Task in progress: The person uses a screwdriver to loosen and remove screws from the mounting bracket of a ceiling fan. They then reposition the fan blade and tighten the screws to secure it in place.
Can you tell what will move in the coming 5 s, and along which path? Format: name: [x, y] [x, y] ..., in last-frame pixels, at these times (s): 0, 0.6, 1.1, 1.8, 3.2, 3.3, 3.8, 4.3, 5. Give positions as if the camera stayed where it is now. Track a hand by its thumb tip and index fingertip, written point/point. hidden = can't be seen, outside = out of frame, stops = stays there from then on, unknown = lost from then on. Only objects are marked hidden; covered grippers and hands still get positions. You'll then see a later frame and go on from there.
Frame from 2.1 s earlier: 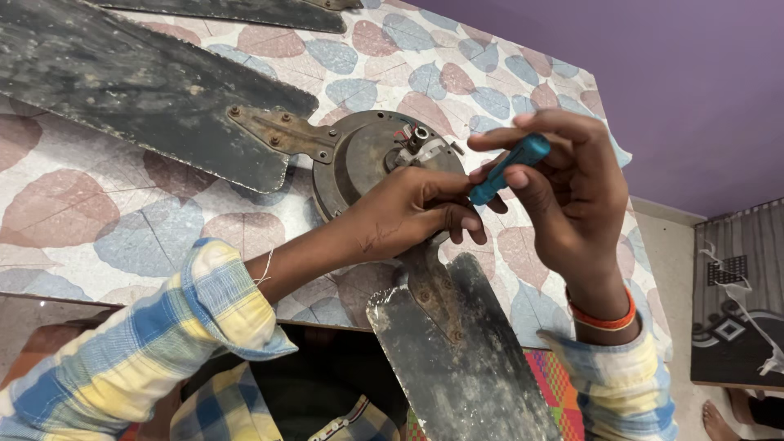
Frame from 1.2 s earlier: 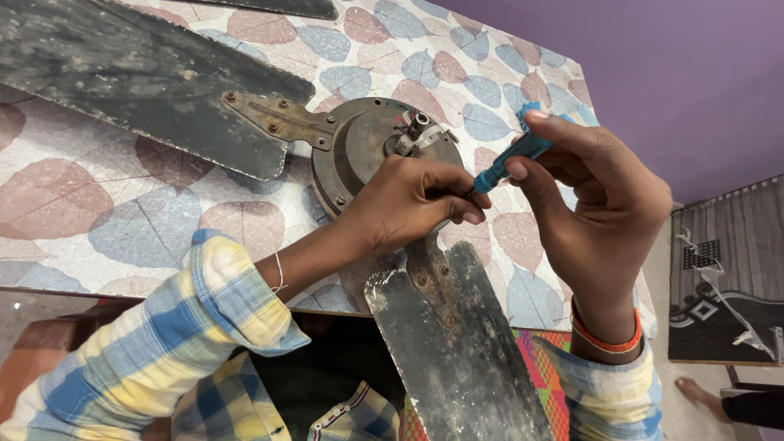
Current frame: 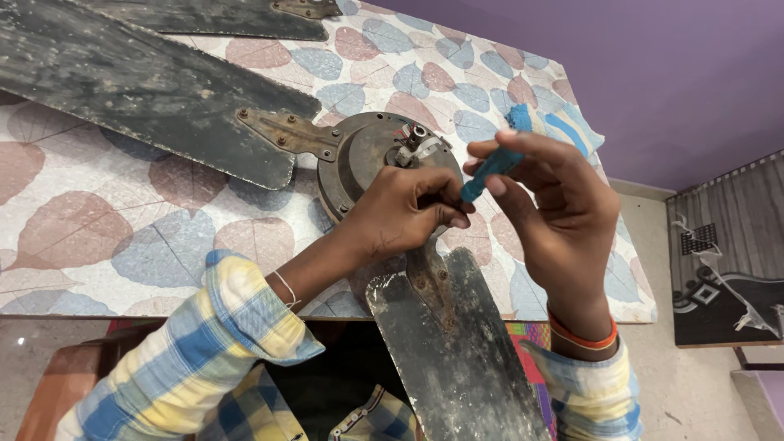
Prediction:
blue-handled screwdriver: [475, 186] [483, 186] [486, 178] [470, 168] [468, 168] [466, 170] [459, 177] [462, 181] [480, 181]
left hand: [459, 213]/[459, 209] [471, 221]/[466, 205] [472, 174]/[485, 163] [474, 161]/[485, 88] [485, 187]/[484, 119] [487, 191]/[485, 123] [483, 184]/[476, 130] [484, 192]/[484, 139] [505, 158]/[528, 121]
right hand: [492, 184]/[503, 147] [506, 176]/[522, 144] [517, 160]/[525, 126] [529, 125]/[510, 123] [463, 157]/[447, 137] [464, 155]/[449, 136] [465, 148]/[444, 153] [463, 150]/[448, 160] [466, 151]/[448, 147]

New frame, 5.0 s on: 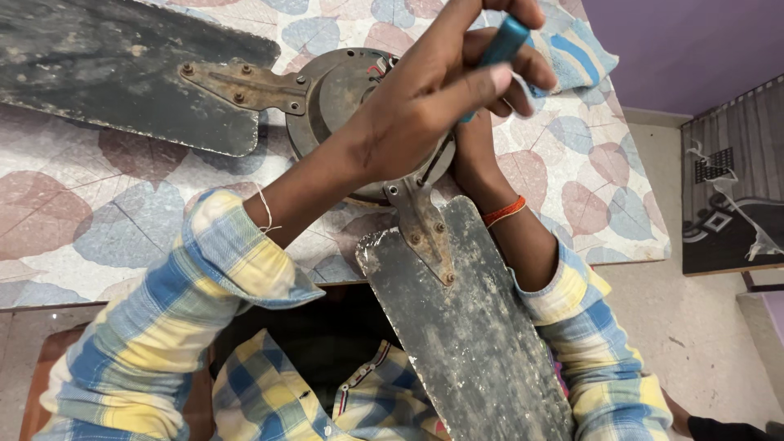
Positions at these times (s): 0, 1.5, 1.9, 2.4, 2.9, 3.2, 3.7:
blue-handled screwdriver: [468, 113] [471, 83] [471, 87] [465, 88] [467, 99] [465, 97] [472, 123]
left hand: [497, 83]/[525, 29] [481, 83]/[489, 19] [479, 91]/[494, 34] [434, 35]/outside [420, 43]/[447, 25] [419, 44]/[447, 30] [419, 41]/[435, 17]
right hand: [455, 88]/[435, 86] [531, 79]/[523, 36] [518, 59]/outside [473, 61]/outside [486, 76]/[508, 23] [483, 78]/[501, 32] [487, 117]/[510, 82]

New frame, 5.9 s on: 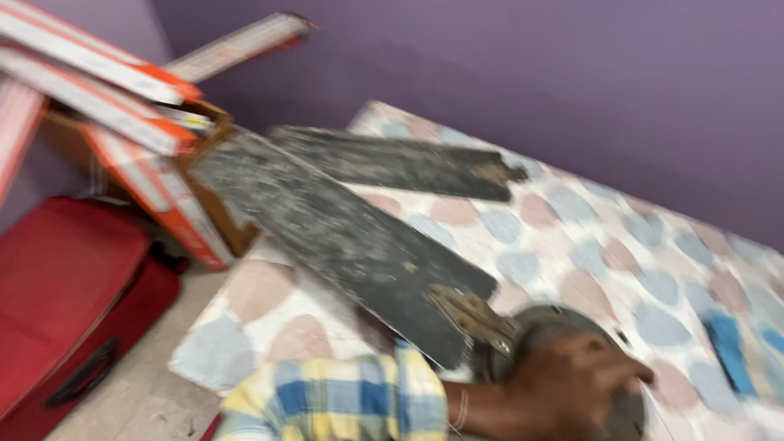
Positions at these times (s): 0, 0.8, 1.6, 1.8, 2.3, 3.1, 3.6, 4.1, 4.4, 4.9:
blue-handled screwdriver: hidden outside outside outside [721, 426] outside outside outside outside outside
left hand: [632, 401]/[640, 384] [647, 364]/[668, 356] [645, 352]/[657, 348] [643, 352]/[653, 350] [651, 352]/[658, 349] [649, 349]/[655, 349] [646, 348]/[653, 346] [647, 352]/[655, 348] [647, 351]/[656, 348] [639, 349]/[678, 321]
right hand: [773, 425]/[720, 432] outside outside outside/[760, 437] outside/[703, 420] outside outside outside outside outside

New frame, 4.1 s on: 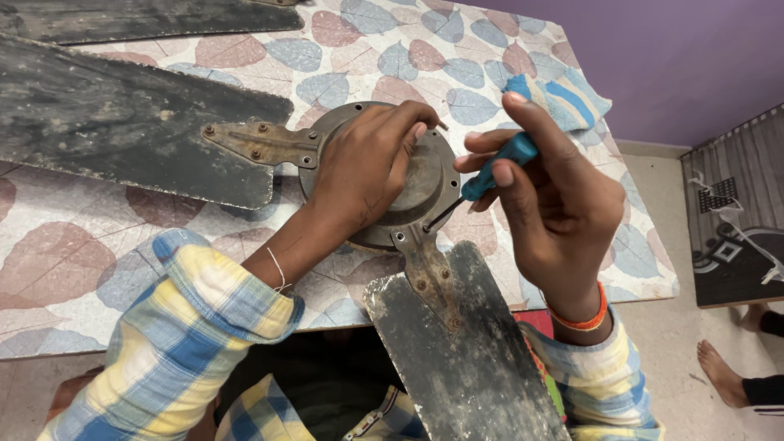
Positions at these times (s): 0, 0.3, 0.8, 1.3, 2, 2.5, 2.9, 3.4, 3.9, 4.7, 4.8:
blue-handled screwdriver: [477, 186] [483, 197] [481, 197] [476, 222] [473, 206] [535, 206] [541, 239] [505, 235] [548, 189] [554, 145] [557, 144]
ceiling fan motor with two attached blades: [380, 175] [380, 175] [380, 175] [381, 181] [378, 179] [381, 171] [397, 173] [398, 169] [388, 171] [374, 169] [373, 169]
left hand: [420, 129]/[429, 123] [419, 128]/[428, 121] [415, 131]/[438, 84] [431, 137]/[445, 100] [396, 143]/[428, 122] [394, 146]/[424, 120] [397, 147]/[420, 97] [401, 150]/[402, 101] [353, 164]/[366, 125] [340, 212]/[334, 146] [347, 220]/[337, 155]
right hand: [502, 163]/[515, 107] [530, 173]/[507, 152] [483, 184]/[498, 154] [466, 212]/[474, 185] [485, 207]/[481, 187] [546, 212]/[563, 199] [557, 261]/[563, 240] [523, 254]/[531, 235] [571, 201]/[574, 189] [593, 143]/[587, 149] [603, 145]/[587, 151]

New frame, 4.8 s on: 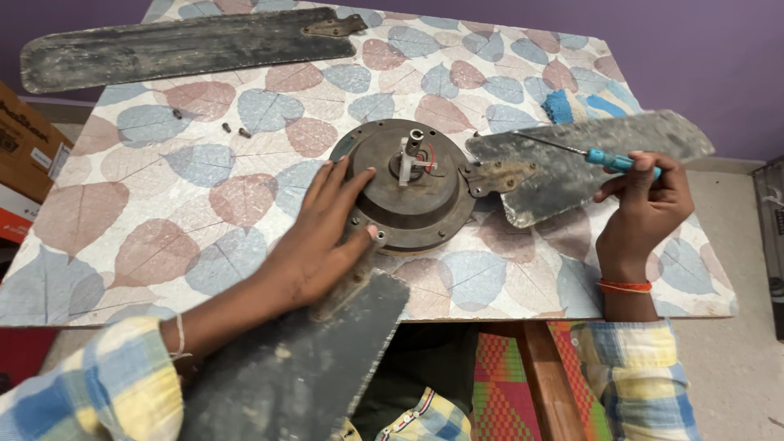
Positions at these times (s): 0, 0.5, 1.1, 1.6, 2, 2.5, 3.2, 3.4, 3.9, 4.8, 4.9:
blue-handled screwdriver: [594, 156] [510, 208] [399, 178] [439, 178] [405, 209] [411, 167] [409, 172] [413, 154] stops
ceiling fan motor with two attached blades: [403, 184] [404, 179] [392, 179] [399, 176] [409, 164] [407, 123] [411, 127] [412, 118] [414, 104] stops
left hand: [375, 231]/[368, 170] [376, 157]/[387, 132] [373, 156]/[383, 130] [370, 156]/[385, 135] [357, 144]/[381, 143] [360, 108]/[382, 114] [365, 107]/[387, 112] [366, 99]/[388, 104] [371, 94]/[391, 98] [382, 115]/[397, 103] [384, 119]/[399, 106]
right hand: [644, 156]/[628, 163] [556, 204]/[579, 182] [418, 162]/[442, 122] [487, 166]/[487, 138] [431, 236]/[446, 210] [433, 180]/[445, 155] [436, 175]/[449, 164] [441, 152]/[453, 140] [439, 160]/[450, 149] stops

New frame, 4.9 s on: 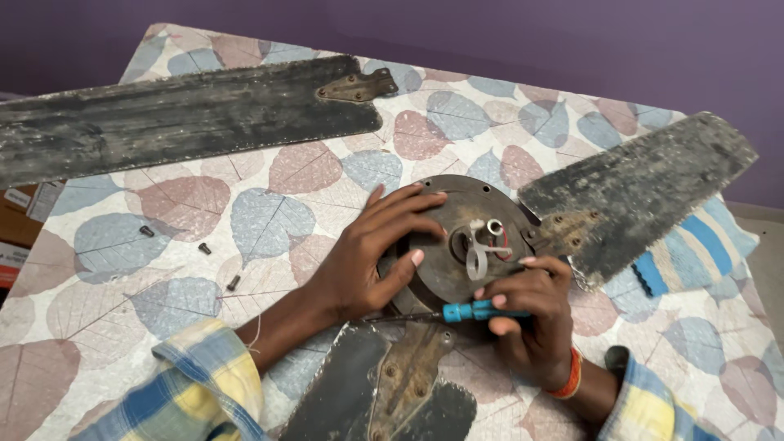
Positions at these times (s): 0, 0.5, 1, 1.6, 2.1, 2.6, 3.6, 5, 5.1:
blue-handled screwdriver: [454, 312] [461, 313] [462, 294] [424, 254] [434, 278] [427, 282] [495, 264] [481, 310] [477, 307]
ceiling fan motor with two attached blades: [463, 251] [485, 318] [514, 368] [497, 356] [489, 333] [486, 316] [480, 334] stops
left hand: [419, 258]/[437, 238] [462, 339]/[462, 303] [451, 307]/[454, 283] [422, 264]/[436, 232] [447, 306]/[431, 262] [451, 297]/[384, 175] [490, 264]/[513, 210] [493, 290]/[561, 270] [480, 283]/[556, 268]
right hand: [492, 321]/[504, 302] [502, 327]/[514, 303] [503, 329]/[534, 261] [502, 304]/[520, 257] [505, 296]/[519, 255] [504, 291]/[522, 250] [475, 345]/[484, 294] stops

